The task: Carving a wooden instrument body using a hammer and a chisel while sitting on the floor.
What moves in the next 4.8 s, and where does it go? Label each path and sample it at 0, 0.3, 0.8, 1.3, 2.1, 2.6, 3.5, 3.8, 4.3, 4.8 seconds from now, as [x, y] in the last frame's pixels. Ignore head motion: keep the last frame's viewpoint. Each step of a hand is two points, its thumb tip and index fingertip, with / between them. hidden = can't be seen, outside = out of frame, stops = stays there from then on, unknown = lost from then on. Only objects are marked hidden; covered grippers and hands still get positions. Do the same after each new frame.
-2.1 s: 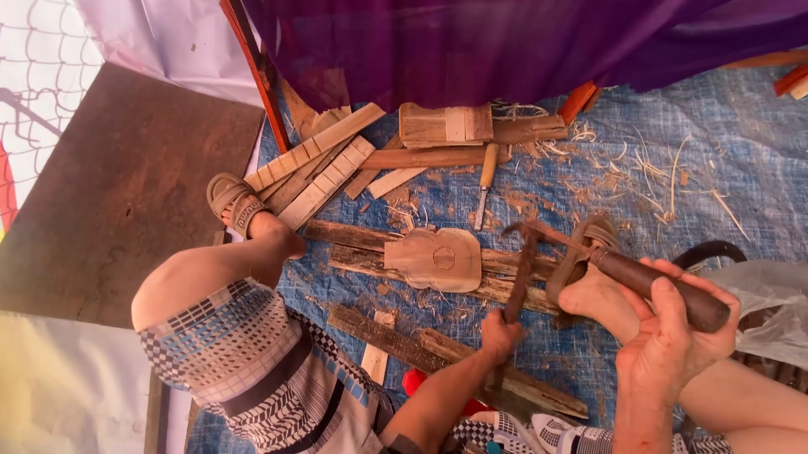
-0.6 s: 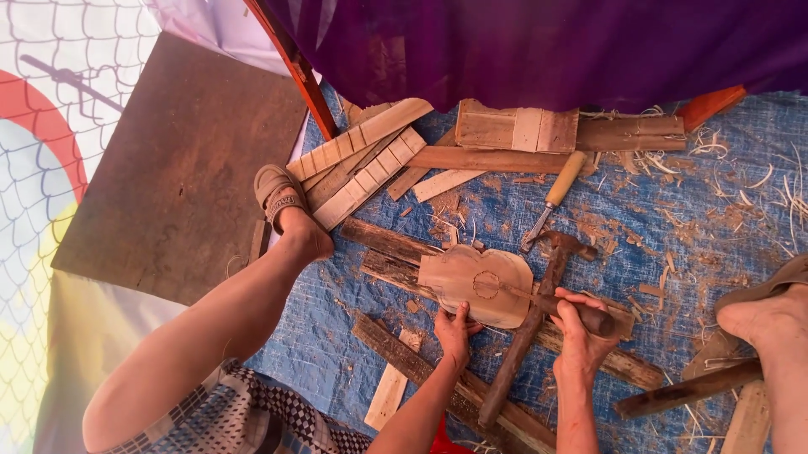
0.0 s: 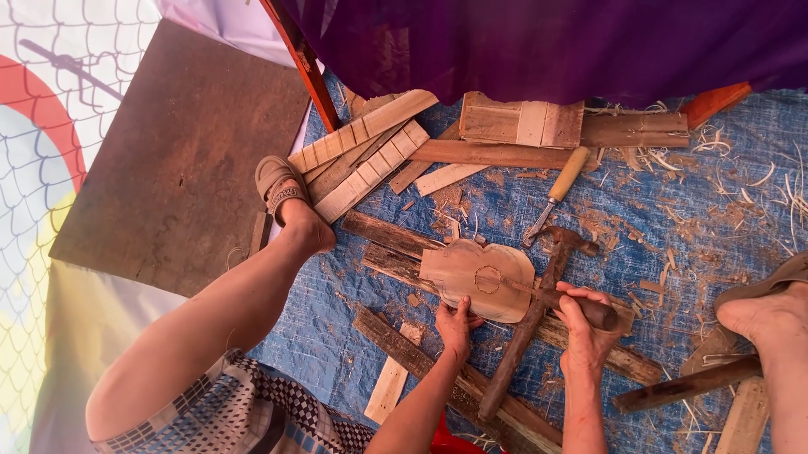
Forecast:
claw hammer with wooden handle: [529, 319] [529, 319] [529, 319] [529, 319] [649, 361] [641, 371] [573, 393] [553, 373] [568, 340] [584, 337]
chisel with dark brown handle: [555, 299] [555, 299] [537, 278] [533, 283] [532, 288] [534, 286] [471, 229] [438, 233] [404, 258] [413, 262]
guitar-shaped wooden body: [478, 279] [477, 279] [451, 279] stops
left hand: [466, 297]/[461, 301] [464, 297]/[460, 302] [537, 284]/[545, 224] [548, 298]/[559, 283] [552, 295]/[552, 291] [550, 295]/[550, 291] [503, 225]/[490, 230] [471, 224]/[457, 232] [421, 257]/[413, 255] [428, 266]/[421, 258]
right hand: [565, 298]/[574, 293] [561, 299]/[569, 292] [526, 276]/[534, 271] [526, 294]/[562, 284] [644, 336]/[636, 330] [619, 354]/[630, 354] [504, 361]/[515, 347] [494, 337]/[506, 320] [543, 303]/[550, 322] [545, 278]/[555, 262]

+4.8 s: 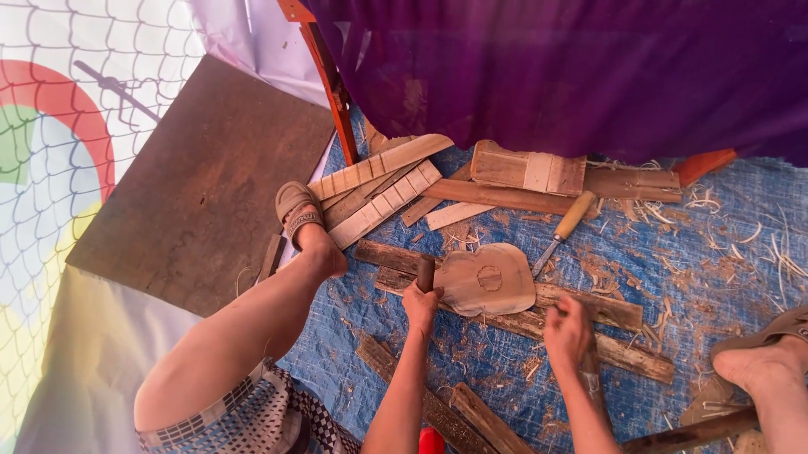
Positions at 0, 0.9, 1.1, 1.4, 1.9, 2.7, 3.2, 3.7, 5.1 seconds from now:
claw hammer with wooden handle: [586, 366] [586, 366] [586, 366] [597, 374] [597, 371] [598, 376] [598, 379] [658, 365] [748, 413]
chisel with dark brown handle: [423, 288] [418, 282] [430, 264] [487, 266] [504, 271] [507, 277] [514, 282] [527, 279] [528, 277]
left hand: [439, 292]/[431, 283] [439, 276]/[428, 274] [461, 245]/[441, 245] [524, 262]/[502, 262] [535, 271]/[520, 268] [537, 275]/[523, 273] [545, 282]/[533, 279] [552, 283]/[543, 280] [553, 282]/[543, 278]
right hand: [552, 310]/[562, 295] [525, 320]/[534, 311] [569, 325]/[576, 310] [606, 354]/[604, 343] [590, 346]/[599, 342] [591, 349]/[601, 345] [580, 347]/[604, 343] [625, 318]/[630, 302] [708, 358]/[714, 344]

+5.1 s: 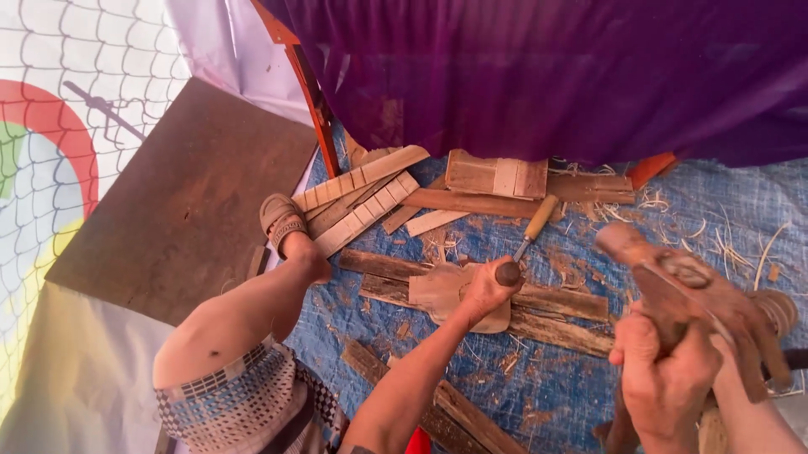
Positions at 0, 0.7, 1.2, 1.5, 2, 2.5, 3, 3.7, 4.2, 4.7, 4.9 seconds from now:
claw hammer with wooden handle: [656, 347] [621, 334] [597, 348] [582, 370] [556, 371] [565, 373] [565, 373] [596, 368] [607, 341] [649, 364] [582, 348]
chisel with dark brown handle: [500, 279] [504, 282] [492, 275] [495, 276] [529, 295] [547, 297] [541, 284] [518, 295] [515, 293] [504, 295] [505, 291]
left hand: [522, 282]/[513, 279] [523, 290]/[518, 285] [513, 281]/[506, 274] [518, 281]/[510, 276] [559, 310]/[548, 300] [563, 304]/[574, 297] [563, 298]/[555, 282] [540, 298]/[535, 296] [538, 296]/[529, 299] [532, 295]/[524, 294] [530, 298]/[522, 295]
right hand: [637, 320]/[642, 309] [588, 312]/[589, 313] [571, 315]/[584, 320] [569, 348]/[586, 354] [538, 349]/[557, 335] [744, 325]/[718, 314] [747, 317]/[719, 310] [595, 346]/[590, 344] [596, 324]/[595, 321] [633, 330]/[623, 322] [564, 322]/[556, 301]

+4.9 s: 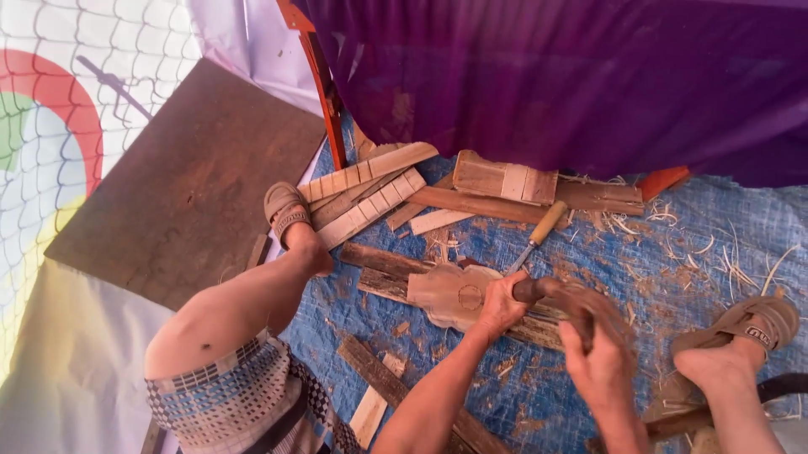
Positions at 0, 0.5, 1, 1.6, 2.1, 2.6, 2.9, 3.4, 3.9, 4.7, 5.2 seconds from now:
claw hammer with wooden handle: [593, 353] [584, 355] [549, 390] [549, 388] [549, 388] [549, 388] [549, 388] [549, 388] [549, 388] [570, 376] [621, 351]
chisel with dark brown handle: [511, 293] [508, 293] [536, 306] [544, 313] [538, 309] [526, 325] [538, 323] [529, 321] [515, 290] [502, 285] [508, 292]
left hand: [537, 300]/[529, 297] [531, 300]/[528, 293] [551, 318]/[551, 308] [558, 318]/[559, 312] [416, 294]/[408, 276] [409, 308]/[403, 289] [410, 310]/[402, 288] [412, 311]/[404, 286] [535, 315]/[530, 247] [529, 295]/[519, 289] [529, 301]/[526, 294]
right hand: [573, 326]/[567, 305] [565, 329]/[574, 311] [538, 352]/[550, 349] [601, 332]/[622, 308] [554, 323]/[561, 307] [543, 340]/[548, 339] [562, 335]/[571, 328] [553, 333]/[564, 324] [508, 290]/[520, 277] [546, 338]/[556, 332] [580, 311]/[567, 293]

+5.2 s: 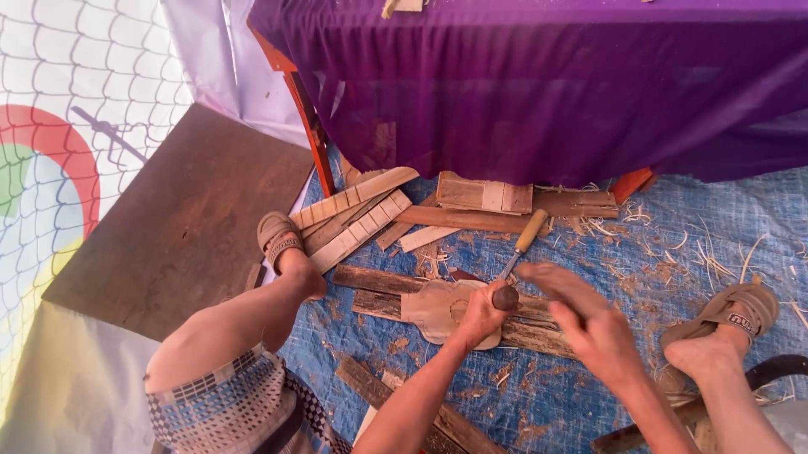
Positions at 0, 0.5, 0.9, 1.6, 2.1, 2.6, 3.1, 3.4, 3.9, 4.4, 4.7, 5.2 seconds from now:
claw hammer with wooden handle: [593, 340] [628, 331] [626, 338] [559, 348] [533, 391] [616, 382] [603, 375] [603, 372] [630, 387] [591, 376] [641, 379] [631, 375]
chisel with dark brown handle: [496, 300] [495, 300] [493, 297] [490, 301] [513, 315] [520, 321] [513, 315] [517, 316] [511, 319] [507, 312] [503, 318] [525, 329]
left hand: [517, 307]/[513, 300] [517, 308]/[512, 300] [513, 306]/[511, 294] [511, 308]/[508, 296] [531, 325]/[533, 315] [536, 324]/[537, 316] [534, 317]/[533, 311] [532, 317]/[531, 312] [526, 320]/[527, 312] [521, 318]/[522, 311] [519, 320]/[520, 315] [538, 335]/[543, 331]
right hand: [559, 309]/[546, 293] [586, 305]/[570, 291] [595, 310]/[587, 301] [518, 312]/[522, 281] [515, 352]/[518, 359] [634, 336]/[619, 343] [628, 333]/[616, 340] [608, 332]/[599, 345] [649, 333]/[635, 344] [599, 336]/[596, 346] [675, 329]/[660, 344] [658, 330]/[643, 342]

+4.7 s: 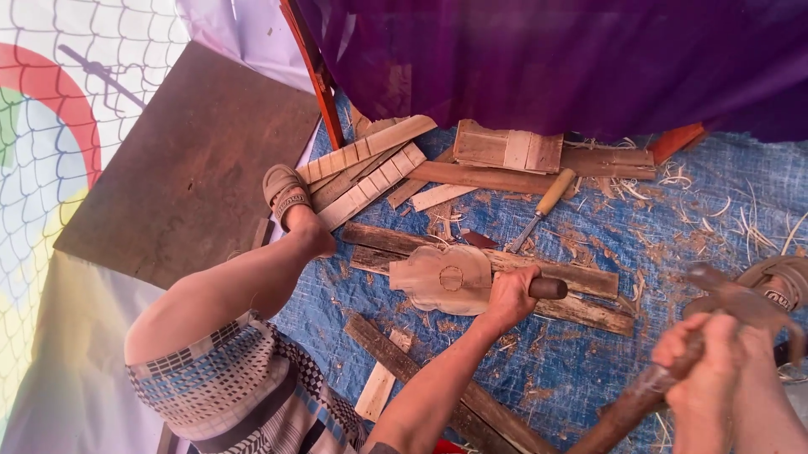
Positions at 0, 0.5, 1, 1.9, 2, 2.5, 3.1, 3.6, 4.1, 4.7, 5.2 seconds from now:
claw hammer with wooden handle: [669, 366] [658, 360] [682, 369] [655, 373] [607, 341] [582, 349] [574, 346] [524, 343] [583, 306] [626, 287] [609, 291]
chisel with dark brown handle: [518, 288] [539, 300] [526, 285] [519, 287] [522, 284] [522, 280] [496, 249] [496, 259] [486, 254] [482, 247] [481, 254]
left hand: [534, 291]/[536, 285] [553, 307]/[560, 303] [553, 290]/[544, 289] [548, 290]/[544, 287] [549, 295]/[549, 287] [541, 296]/[535, 287] [525, 266]/[515, 246] [522, 262]/[516, 257] [511, 256]/[502, 253] stops
right hand: [712, 314]/[692, 328] [692, 313]/[673, 325] [679, 335]/[659, 327] [633, 328]/[619, 322] [575, 317]/[575, 296] [558, 327]/[569, 308] [568, 303]/[561, 311] [514, 300]/[512, 310] [563, 282]/[559, 274] [603, 262]/[590, 251] [581, 254]/[574, 237]

